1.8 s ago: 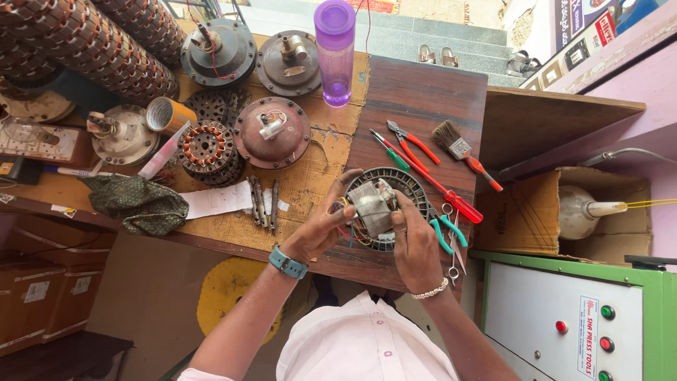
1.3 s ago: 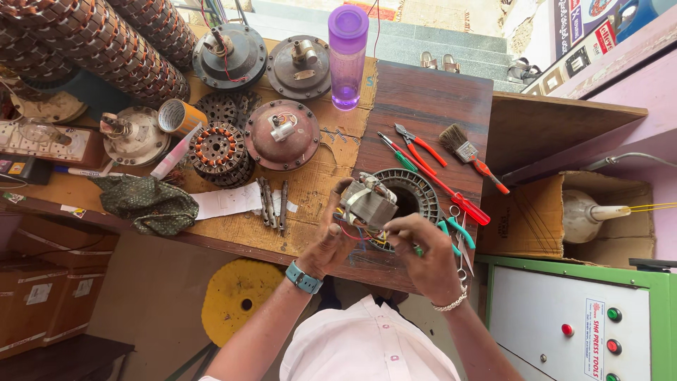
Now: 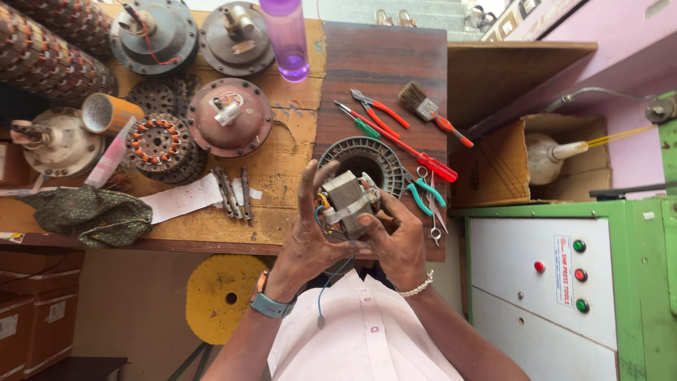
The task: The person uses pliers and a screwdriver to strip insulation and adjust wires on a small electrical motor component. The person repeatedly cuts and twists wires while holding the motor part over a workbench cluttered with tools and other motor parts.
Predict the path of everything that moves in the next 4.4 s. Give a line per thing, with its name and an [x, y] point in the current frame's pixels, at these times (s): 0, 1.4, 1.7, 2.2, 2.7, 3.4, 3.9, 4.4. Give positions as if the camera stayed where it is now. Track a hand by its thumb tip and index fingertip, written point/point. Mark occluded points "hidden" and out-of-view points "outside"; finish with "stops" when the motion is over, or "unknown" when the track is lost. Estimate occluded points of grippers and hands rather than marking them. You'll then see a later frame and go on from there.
small grey motor stator with wires: [347, 203] [282, 239] [301, 235] [337, 224] [340, 229] [344, 239] [321, 246] [319, 230]
teal-handled long-nose pliers: [422, 190] [448, 186] [420, 213] [371, 234] [375, 237] [375, 250] [368, 273] [362, 267]
left hand: [368, 255]/[310, 168] [318, 262]/[260, 214] [333, 256]/[278, 207] [354, 247]/[319, 198] [360, 249]/[320, 196] [366, 261]/[327, 207] [347, 276]/[312, 211] [336, 261]/[312, 196]
right hand: [359, 221]/[370, 188] [438, 200]/[438, 188] [418, 243]/[422, 186] [366, 244]/[370, 200] [370, 249]/[382, 198] [362, 254]/[367, 230] [350, 284]/[341, 268] [359, 280]/[340, 255]

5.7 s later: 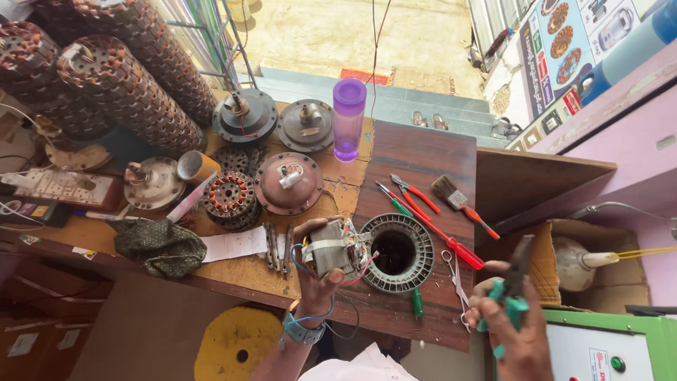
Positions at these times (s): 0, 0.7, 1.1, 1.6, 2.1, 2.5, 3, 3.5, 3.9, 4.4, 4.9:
small grey motor stator with wires: [334, 249] [354, 269] [376, 294] [386, 312] [341, 264] [364, 268] [370, 288] [366, 294] [369, 295] [372, 286] [410, 311]
teal-handled long-nose pliers: [510, 296] [423, 306] [420, 313] [432, 336] [440, 333] [425, 304] [418, 306] [422, 313] [414, 318] [412, 316] [420, 341]
left hand: [340, 275]/[320, 228] [371, 300]/[342, 240] [391, 330]/[380, 272] [397, 352]/[399, 295] [355, 299]/[319, 240] [381, 297]/[365, 247] [376, 318]/[384, 277] [370, 322]/[378, 280] [372, 322]/[384, 281] [379, 313]/[392, 273] [401, 341]/[419, 298]
right hand: [486, 299]/[492, 265] [412, 326]/[409, 287] [411, 338]/[422, 284] [426, 342]/[430, 302] [425, 350]/[414, 314] [422, 325]/[425, 286] [409, 316]/[407, 278] [420, 326]/[408, 283] [419, 334]/[403, 290] [416, 333]/[411, 296] [407, 353]/[400, 326]

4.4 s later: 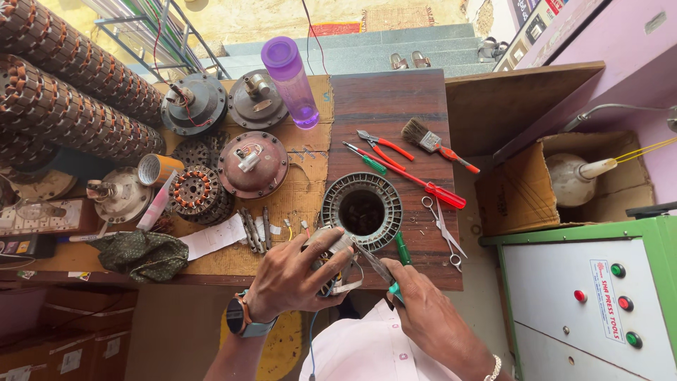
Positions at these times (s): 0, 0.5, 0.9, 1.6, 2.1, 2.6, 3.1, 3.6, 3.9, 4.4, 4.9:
small grey motor stator with wires: [334, 262] [365, 286] [256, 227] [251, 261] [267, 243] [278, 231] [288, 221] [311, 235] [322, 242] [355, 244] [363, 243]
teal-handled long-nose pliers: [388, 280] [402, 302] [440, 246] [367, 256] [512, 241] [538, 199] [394, 271] [399, 276] [385, 267] [406, 277] [416, 281]
left hand: [349, 287]/[350, 247] [363, 317]/[368, 271] [234, 250]/[237, 212] [265, 297]/[230, 237] [282, 276]/[251, 221] [293, 259]/[261, 205] [305, 241]/[272, 198] [333, 256]/[297, 209] [355, 263]/[312, 220] [382, 282]/[352, 227] [369, 268]/[387, 219]
right hand: [394, 296]/[385, 260] [390, 317]/[382, 291] [433, 251]/[423, 222] [353, 288]/[364, 218] [364, 291]/[371, 229] [439, 258]/[433, 201] [417, 302]/[384, 261] [399, 276]/[382, 276] [421, 294]/[377, 274] [424, 294]/[420, 310] [424, 310]/[423, 318]

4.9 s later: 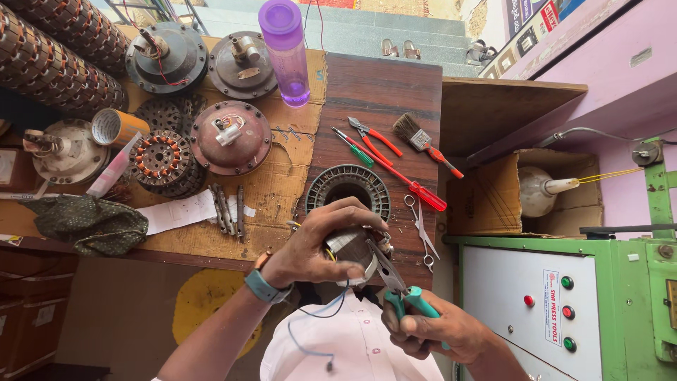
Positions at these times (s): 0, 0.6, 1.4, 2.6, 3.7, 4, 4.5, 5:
small grey motor stator with wires: [354, 252] [354, 242] [329, 242] [360, 233] [353, 233] [347, 200] [307, 218] [297, 221]
teal-handled long-nose pliers: [400, 291] [393, 266] [368, 274] [392, 261] [388, 258] [426, 266] [542, 248] [542, 239]
left hand: [360, 282]/[380, 227] [335, 196]/[348, 212] [284, 194]/[326, 210] [347, 185]/[357, 209] [321, 180]/[356, 201] [301, 163]/[337, 172] [257, 172]/[305, 180] [248, 171]/[294, 179]
right hand: [408, 324]/[402, 328] [389, 276]/[397, 272] [387, 298]/[344, 281] [388, 273]/[390, 272] [411, 277]/[394, 241] [445, 289]/[439, 239] [553, 254]/[547, 235] [542, 239]/[534, 236]

